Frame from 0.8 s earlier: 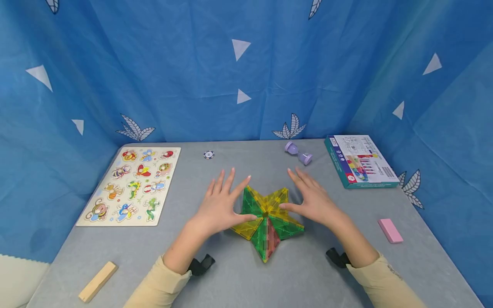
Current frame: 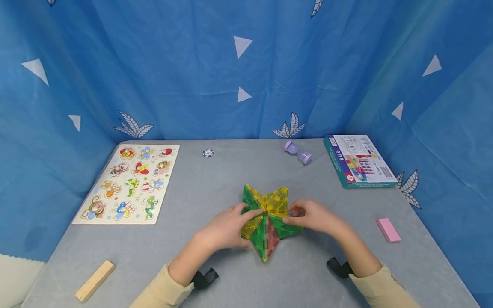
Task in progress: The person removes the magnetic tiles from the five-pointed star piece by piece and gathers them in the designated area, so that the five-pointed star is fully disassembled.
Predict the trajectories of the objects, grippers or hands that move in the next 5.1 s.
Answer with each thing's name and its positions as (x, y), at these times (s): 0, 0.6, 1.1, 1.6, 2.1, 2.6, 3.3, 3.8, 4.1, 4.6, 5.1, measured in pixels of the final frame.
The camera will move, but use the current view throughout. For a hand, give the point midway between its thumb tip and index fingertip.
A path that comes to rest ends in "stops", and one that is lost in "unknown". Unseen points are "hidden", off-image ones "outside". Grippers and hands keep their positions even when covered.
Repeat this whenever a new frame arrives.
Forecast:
yellow triangular magnetic tile: (283, 216) (283, 214) (283, 215) (283, 214) (283, 213) (283, 212) (283, 210) (283, 208) (294, 181) (302, 173) (304, 177)
right hand: (286, 218) (285, 222) (284, 222) (283, 222) (284, 220) (285, 216) (289, 215) (286, 208) (299, 181) (306, 172) (312, 173)

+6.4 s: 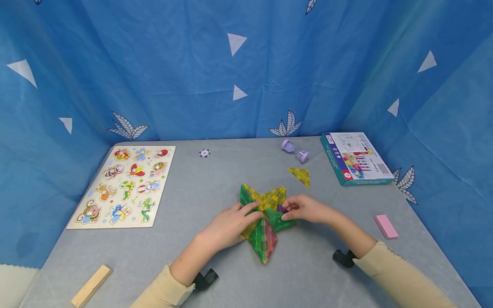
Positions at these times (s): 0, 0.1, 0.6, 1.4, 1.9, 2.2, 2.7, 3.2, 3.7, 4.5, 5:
green triangular magnetic tile: (277, 221) (278, 215) (264, 202) (219, 172) (203, 200) stops
purple triangular magnetic tile: (282, 210) (283, 203) (272, 194) (273, 157) (269, 168) (270, 173) stops
left hand: (255, 228) (255, 228) (257, 206) (213, 174) (200, 196) (197, 193) (244, 207) (254, 226) (253, 227) (253, 224) (264, 229)
right hand: (283, 218) (284, 212) (270, 202) (274, 155) (271, 164) (276, 164) (281, 182) (265, 230) (263, 232) (274, 227) (272, 226)

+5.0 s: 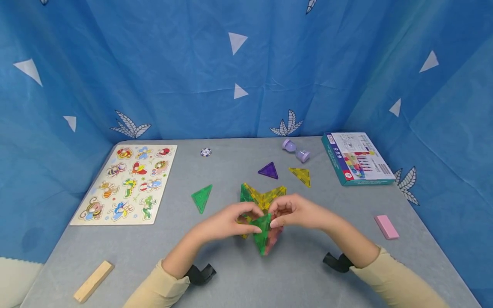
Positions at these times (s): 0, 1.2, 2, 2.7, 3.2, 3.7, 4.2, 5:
pink triangular magnetic tile: (273, 235) (320, 204) (324, 203) stops
green triangular magnetic tile: (261, 233) (253, 211) (260, 215) (216, 170) (210, 171) (224, 170) stops
yellow triangular magnetic tile: hidden (263, 212) (269, 204) (268, 164) (248, 160) (250, 161) stops
left hand: (263, 227) (249, 213) (258, 218) (210, 168) (203, 166) (217, 167) (219, 169) (238, 223)
right hand: (271, 224) (325, 192) (271, 214) (270, 162) (252, 156) (253, 157) (258, 157) (256, 230)

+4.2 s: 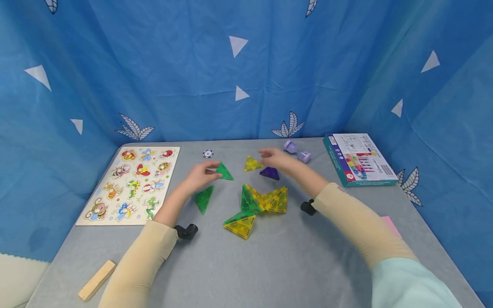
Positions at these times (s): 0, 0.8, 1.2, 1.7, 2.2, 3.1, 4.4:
yellow triangular magnetic tile: (243, 227) (244, 228) (250, 240) (263, 251) (302, 222) (351, 205) (348, 203)
green triangular magnetic tile: (239, 217) (240, 218) (243, 230) (251, 252) (247, 238) (248, 235) (237, 226)
yellow triangular magnetic tile: hidden hidden hidden hidden (257, 236) (257, 234) (293, 223)
left hand: (220, 170) (238, 223) (245, 230) (248, 248) (242, 239) (242, 237) (237, 220)
right hand: (258, 158) (255, 230) (252, 235) (262, 244) (311, 216) (355, 191) (304, 224)

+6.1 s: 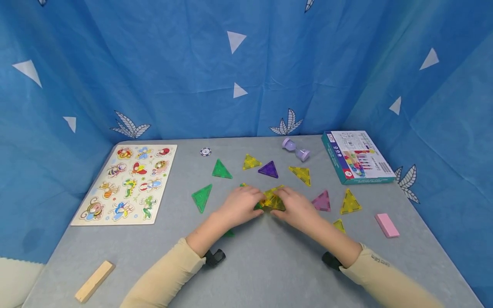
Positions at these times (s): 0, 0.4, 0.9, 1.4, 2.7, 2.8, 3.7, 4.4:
yellow triangular magnetic tile: (277, 201) (276, 201) (276, 198) (292, 185) (283, 193) stops
yellow triangular magnetic tile: (270, 196) (270, 196) (269, 198) (267, 208) (265, 211) (265, 211) (272, 180) (288, 218)
green triangular magnetic tile: hidden hidden (273, 205) (270, 217) (270, 222) (272, 223) (259, 191) (239, 187)
left hand: (264, 207) (267, 206) (262, 205) (257, 212) (258, 216) (258, 216) (255, 193) (238, 180)
right hand: (272, 205) (271, 207) (278, 202) (299, 180) (270, 215) (271, 214) (276, 182) (291, 211)

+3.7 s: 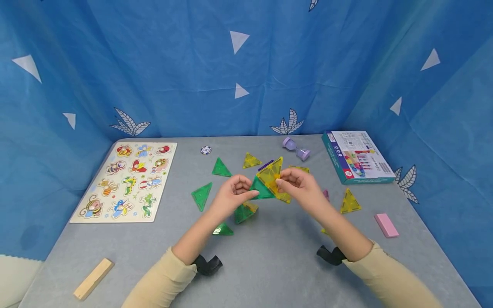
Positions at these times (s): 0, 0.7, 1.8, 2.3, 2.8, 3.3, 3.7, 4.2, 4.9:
yellow triangular magnetic tile: (273, 179) (289, 217) (293, 238) stops
green triangular magnetic tile: (260, 190) (240, 186) (237, 189) stops
yellow triangular magnetic tile: (251, 207) (251, 207) (251, 207) (252, 208) (259, 204) (258, 217) stops
green triangular magnetic tile: (242, 214) (242, 214) (244, 214) (243, 214) (237, 206) (229, 190) (234, 195) (252, 210) (189, 220)
purple triangular magnetic tile: hidden hidden hidden hidden hidden (235, 199) (241, 203) (258, 221) (345, 208)
left hand: (255, 192) (238, 179) (246, 216) (246, 217) (238, 211) (227, 197) (234, 203) (250, 217) (189, 213)
right hand: (277, 182) (292, 210) (257, 210) (251, 214) (264, 202) (265, 208) (261, 201) (260, 223) (353, 205)

